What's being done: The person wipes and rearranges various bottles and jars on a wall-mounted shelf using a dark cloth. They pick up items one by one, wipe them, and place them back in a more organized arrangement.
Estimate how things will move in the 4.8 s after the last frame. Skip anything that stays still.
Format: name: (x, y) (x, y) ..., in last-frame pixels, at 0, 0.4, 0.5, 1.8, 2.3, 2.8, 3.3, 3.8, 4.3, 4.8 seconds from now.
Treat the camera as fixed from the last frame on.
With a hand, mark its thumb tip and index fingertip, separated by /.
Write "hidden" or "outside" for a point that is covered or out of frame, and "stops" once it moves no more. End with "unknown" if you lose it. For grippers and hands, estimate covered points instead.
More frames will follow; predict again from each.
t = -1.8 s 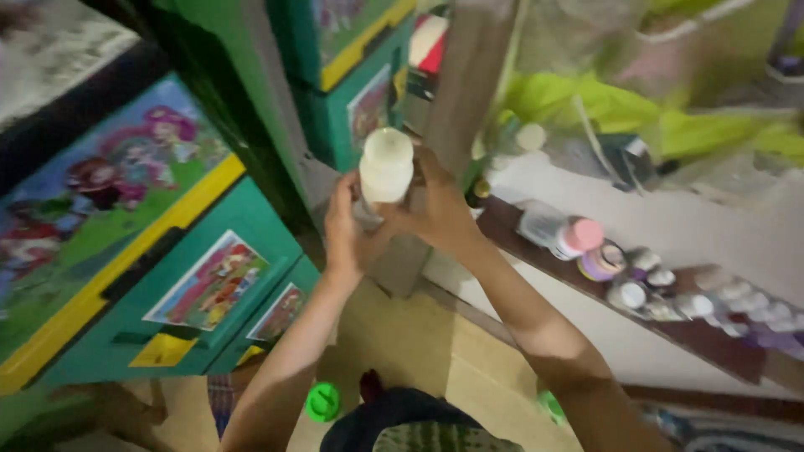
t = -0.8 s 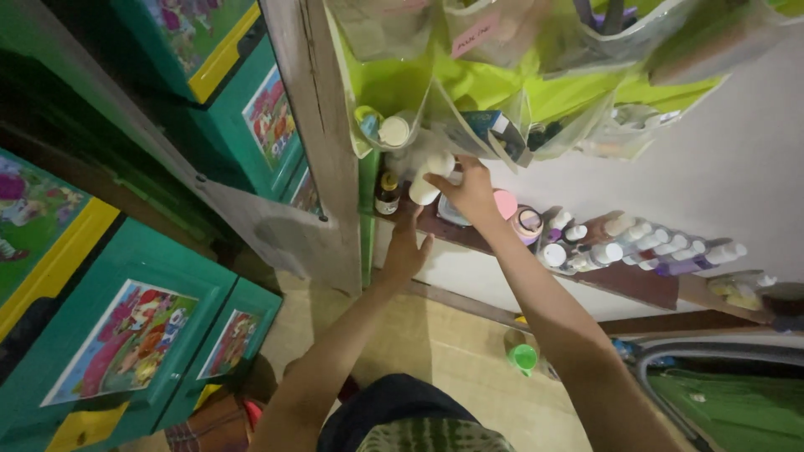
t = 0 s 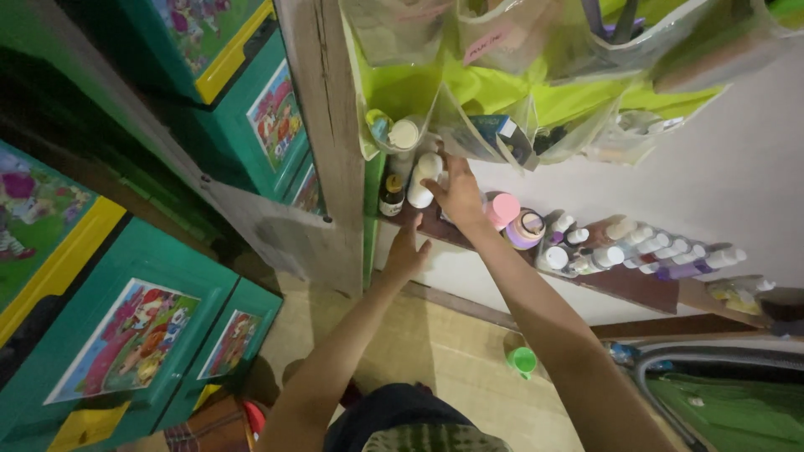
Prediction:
left hand: (429, 246)/(421, 215) (420, 243)/(413, 216) (417, 244)/(410, 218) (423, 221)/(425, 224) (425, 222)/(426, 201) (425, 224)/(423, 205) (420, 224)/(417, 204) (343, 262)/(345, 248) (103, 243)/(88, 218) outside
right hand: (422, 183)/(441, 151) (436, 196)/(442, 151) (436, 195)/(442, 150) (452, 231)/(451, 210) (441, 240)/(449, 231) (447, 247)/(456, 222) (443, 244)/(454, 228) (361, 265)/(356, 254) (167, 226)/(149, 186) outside

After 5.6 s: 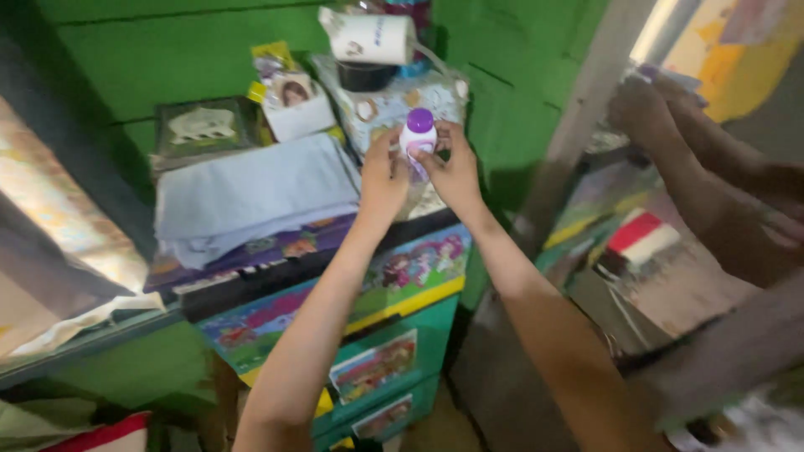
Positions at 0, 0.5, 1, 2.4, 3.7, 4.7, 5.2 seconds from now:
white bottle with purple cap: (418, 144) (506, 306) outside outside outside stops
clear square plastic container: (708, 411) (708, 411) hidden hidden outside outside outside
left hand: (401, 159)/(401, 128) (511, 308)/(517, 274) outside/(705, 438) outside/(702, 450) outside outside outside
right hand: (412, 152)/(435, 127) (506, 320)/(527, 282) outside/(711, 446) outside outside outside outside

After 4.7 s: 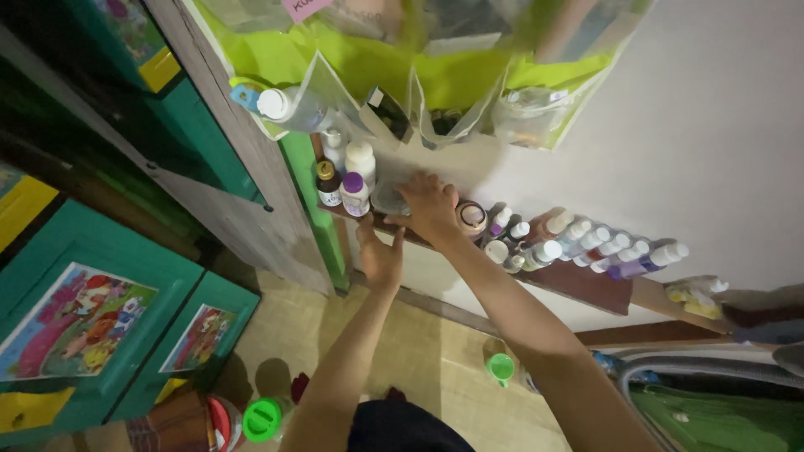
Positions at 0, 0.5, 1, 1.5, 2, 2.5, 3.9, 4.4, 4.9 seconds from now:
clear square plastic container: (391, 197) (368, 203) stops
white jar with pink lid: (422, 216) (422, 216) (422, 216) (422, 216) (422, 216) (422, 216) (422, 216) (422, 216) (398, 225)
small clear box with yellow contents: (701, 305) (701, 305) (701, 305) (701, 305) (672, 353) (622, 329) (374, 197) (361, 201) (359, 199)
left hand: (402, 231)/(370, 216) (401, 223)/(403, 210) (539, 278)/(549, 267) (641, 351)/(647, 343) (627, 360)/(631, 350) (610, 327)/(603, 317) (359, 230)/(357, 221) (369, 237)/(362, 223) (386, 247)/(387, 240)
right hand: (388, 223)/(400, 191) (443, 191)/(445, 182) (571, 255)/(575, 269) (687, 336)/(686, 332) (651, 351)/(674, 346) (601, 342)/(619, 315) (380, 210)/(385, 182) (364, 215)/(377, 193) (408, 230)/(402, 208)

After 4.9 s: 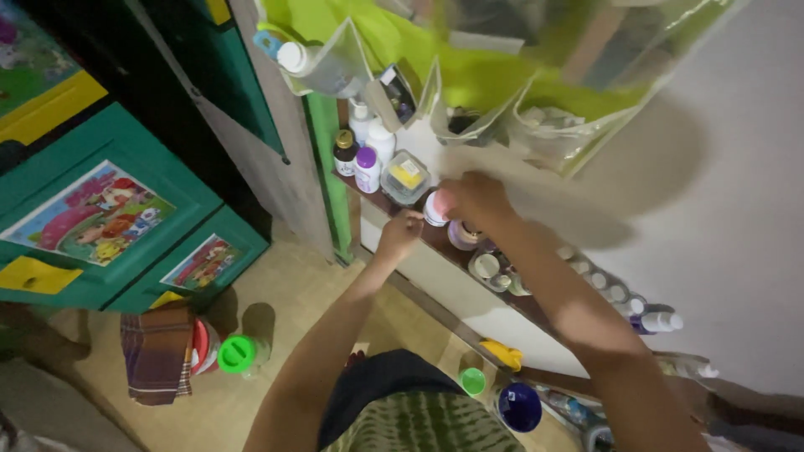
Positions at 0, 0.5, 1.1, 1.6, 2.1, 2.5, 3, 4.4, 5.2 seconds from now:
white jar with pink lid: (440, 206) (443, 204) (441, 195) (441, 195) (441, 195) (437, 199) (433, 199) (413, 159) (413, 159)
left hand: (419, 226)/(421, 219) (438, 240)/(440, 236) (452, 241)/(442, 228) (443, 241)/(443, 224) (466, 250)/(446, 235) (452, 240)/(428, 226) (439, 232)/(427, 198) outside (691, 336)/(669, 311)
right hand: (448, 214)/(448, 190) (454, 210)/(444, 184) (469, 217)/(478, 203) (473, 234)/(477, 215) (471, 237)/(474, 217) (452, 213)/(456, 194) (443, 207)/(437, 183) outside outside

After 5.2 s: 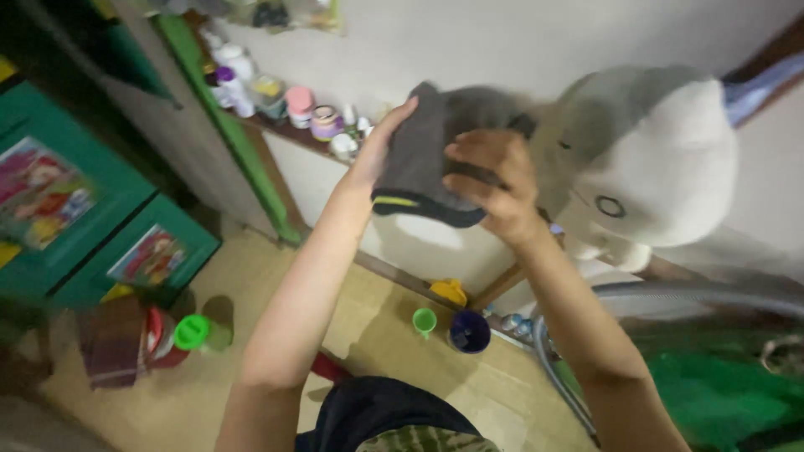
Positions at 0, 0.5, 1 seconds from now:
dark gray cloth: (442, 153) (316, 213) (348, 233)
left hand: (410, 95)/(426, 101) (285, 183)/(301, 191) (325, 201)/(323, 197)
right hand: (451, 198)/(442, 177) (340, 203)/(339, 173) (329, 216)/(345, 192)

